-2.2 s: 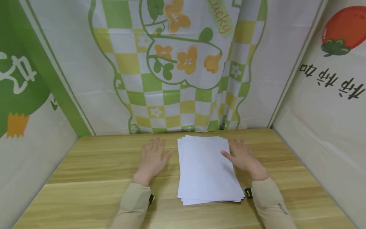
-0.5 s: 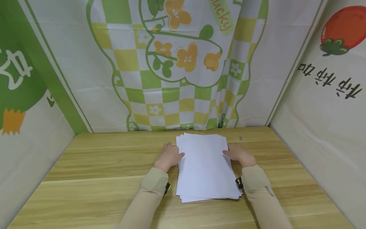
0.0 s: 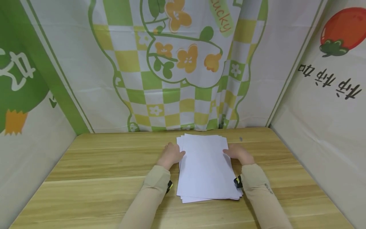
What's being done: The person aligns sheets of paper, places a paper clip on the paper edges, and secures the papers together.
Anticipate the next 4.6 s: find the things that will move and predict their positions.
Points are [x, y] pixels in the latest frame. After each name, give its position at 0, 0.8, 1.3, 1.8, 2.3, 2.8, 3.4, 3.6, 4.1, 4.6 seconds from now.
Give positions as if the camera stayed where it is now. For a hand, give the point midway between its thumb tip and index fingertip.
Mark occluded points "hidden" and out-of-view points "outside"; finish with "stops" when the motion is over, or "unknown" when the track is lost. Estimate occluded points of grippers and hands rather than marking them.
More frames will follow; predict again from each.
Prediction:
left hand: [176, 153] [176, 148] stops

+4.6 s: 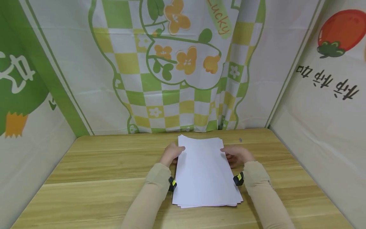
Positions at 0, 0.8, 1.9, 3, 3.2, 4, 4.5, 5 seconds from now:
stack of white paper sheets: [204, 170] [203, 169] [201, 165] [200, 156] [200, 154] [199, 143] [200, 139] [201, 135]
left hand: [177, 147] [175, 151] [172, 150] [171, 143] [171, 141] [171, 133] [172, 131] [173, 129]
right hand: [217, 152] [216, 155] [217, 151] [216, 142] [216, 140] [218, 132] [219, 130] [220, 127]

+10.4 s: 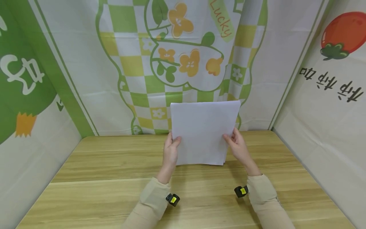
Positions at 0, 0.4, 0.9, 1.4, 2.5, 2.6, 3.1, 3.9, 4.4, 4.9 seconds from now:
left hand: [173, 131] [174, 131] [176, 133] [175, 135] [175, 139] [174, 140] [175, 141] [176, 142] [177, 143] [178, 146]
right hand: [219, 130] [218, 129] [218, 131] [219, 133] [216, 139] stops

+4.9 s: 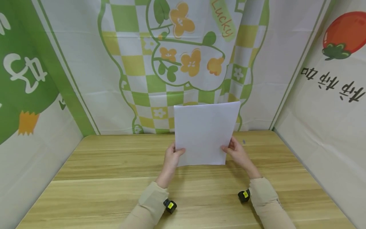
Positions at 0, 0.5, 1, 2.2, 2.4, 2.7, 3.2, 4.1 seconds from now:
left hand: [179, 145] [179, 146] [179, 146] [178, 142] [178, 141] [178, 137] [178, 134] [177, 132]
right hand: [216, 140] [216, 143] [216, 146] [214, 143] [214, 140] [216, 135] [217, 132] [217, 131]

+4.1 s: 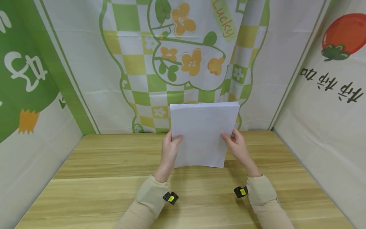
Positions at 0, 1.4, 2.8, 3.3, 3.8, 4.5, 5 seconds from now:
left hand: [177, 132] [176, 117] [176, 112] [175, 108] [175, 109] [175, 109] [175, 106]
right hand: [217, 130] [221, 115] [222, 111] [223, 108] stops

